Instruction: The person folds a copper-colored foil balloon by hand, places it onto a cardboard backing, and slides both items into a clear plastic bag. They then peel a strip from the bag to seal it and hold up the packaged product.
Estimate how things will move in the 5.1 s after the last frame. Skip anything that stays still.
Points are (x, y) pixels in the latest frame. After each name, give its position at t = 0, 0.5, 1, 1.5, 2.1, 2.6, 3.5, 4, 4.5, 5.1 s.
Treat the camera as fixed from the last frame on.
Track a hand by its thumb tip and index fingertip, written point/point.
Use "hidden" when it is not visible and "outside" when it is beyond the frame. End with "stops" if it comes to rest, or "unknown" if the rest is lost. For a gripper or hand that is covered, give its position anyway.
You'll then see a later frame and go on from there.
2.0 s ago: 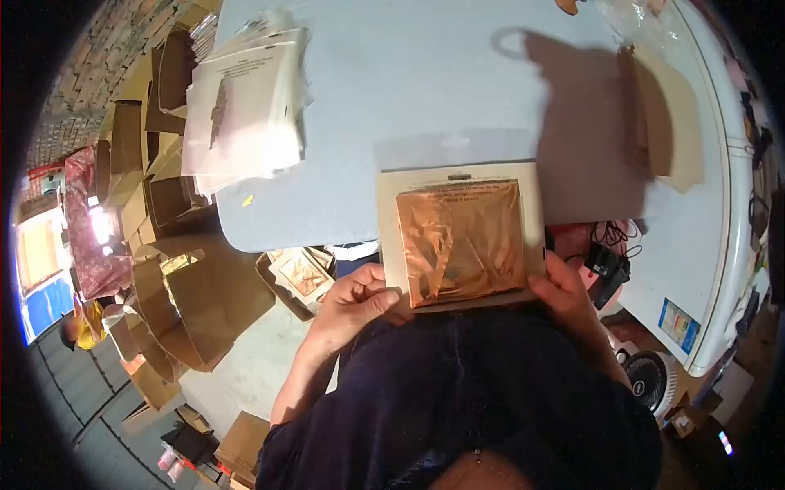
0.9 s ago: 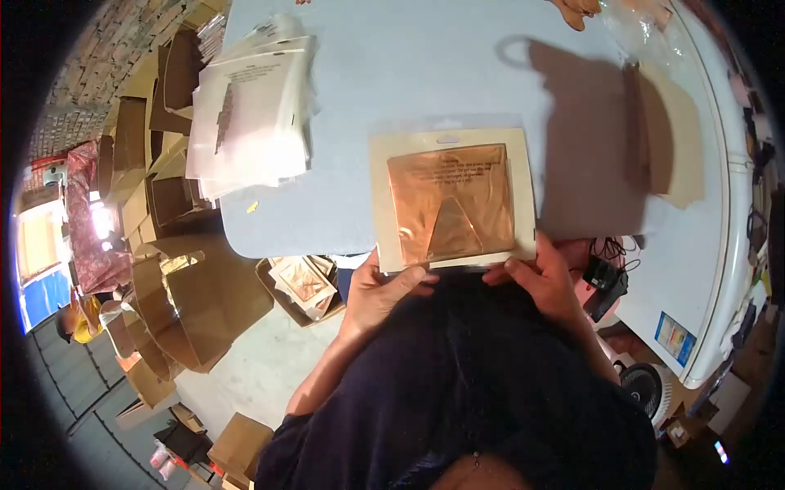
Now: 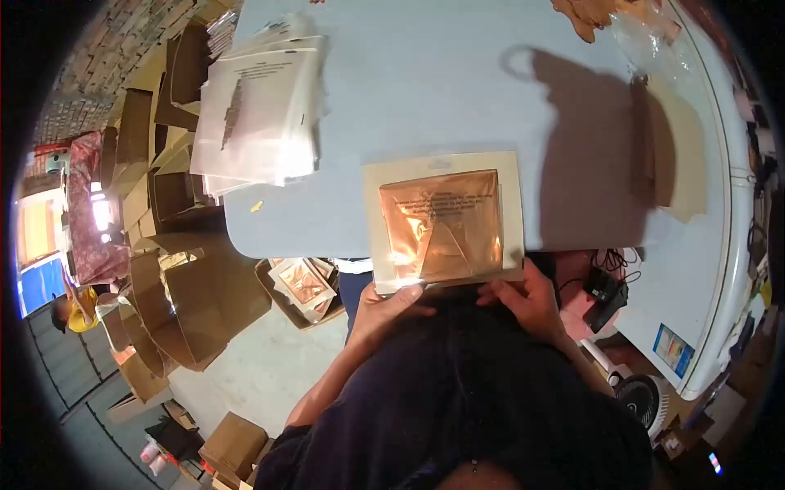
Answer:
left hand: (417, 284)/(420, 272) (414, 277)/(418, 273) (413, 276)/(417, 272) (416, 280)/(418, 274) (417, 279)/(419, 274) (415, 276)/(418, 269) (399, 292)/(400, 265) (403, 287)/(400, 265) (400, 283)/(400, 263) (401, 290)/(403, 273)
right hand: (496, 282)/(491, 269) (542, 183)/(537, 167) (478, 144)/(483, 142) (443, 154)/(449, 148) (416, 156)/(426, 150) (421, 144)/(420, 131) (522, 275)/(519, 255) (514, 279)/(532, 249) (511, 274)/(525, 253) (510, 279)/(512, 269)

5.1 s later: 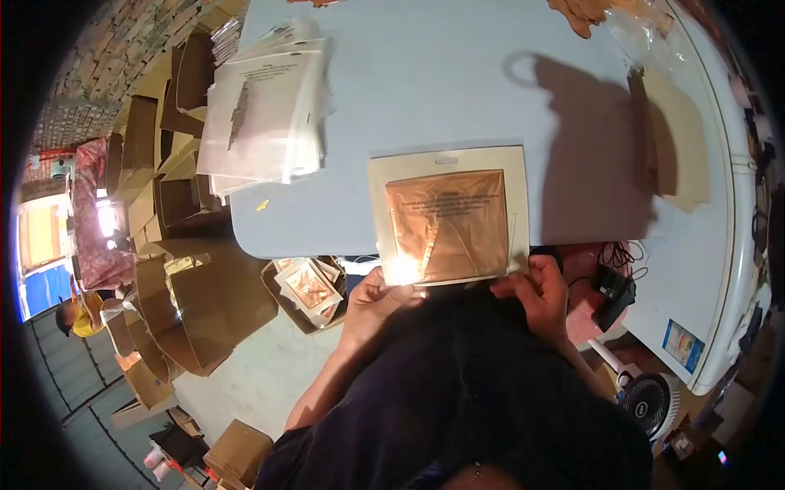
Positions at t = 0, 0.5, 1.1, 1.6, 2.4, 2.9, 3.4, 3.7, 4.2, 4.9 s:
copper foil balloon on cardboard in clear bag: (449, 219) (448, 218) (429, 226) (437, 238) (446, 236) (445, 238) (450, 238) (449, 238) (450, 229) (463, 214)
left hand: (408, 287)/(409, 270) (405, 283)/(410, 267) (407, 290)/(419, 283) (411, 297)/(424, 281) (413, 302)/(423, 288) (418, 298)/(427, 281) (417, 301)/(428, 293) (421, 296)/(436, 295) (423, 287)/(432, 284) (382, 265)/(387, 258)
right hand: (517, 274)/(518, 264) (512, 275)/(514, 268) (547, 236)/(544, 225) (482, 168)/(482, 165) (465, 168)/(469, 174) (445, 166)/(459, 164) (425, 148)/(444, 153) (414, 150)/(422, 148) (392, 133)/(395, 125) (535, 295)/(535, 272)

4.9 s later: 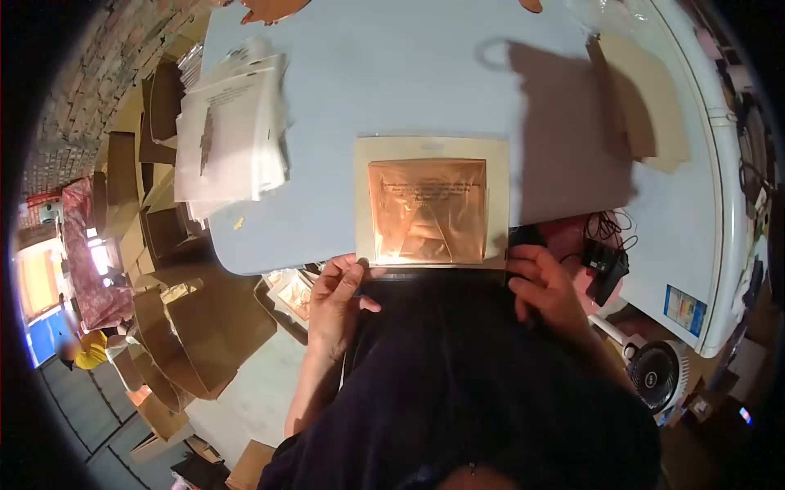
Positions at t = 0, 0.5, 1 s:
left hand: (356, 266)/(361, 259) (375, 283)/(372, 264) (388, 282)/(380, 265)
right hand: (514, 278)/(512, 255) (501, 266)/(497, 247) (503, 262)/(503, 242)

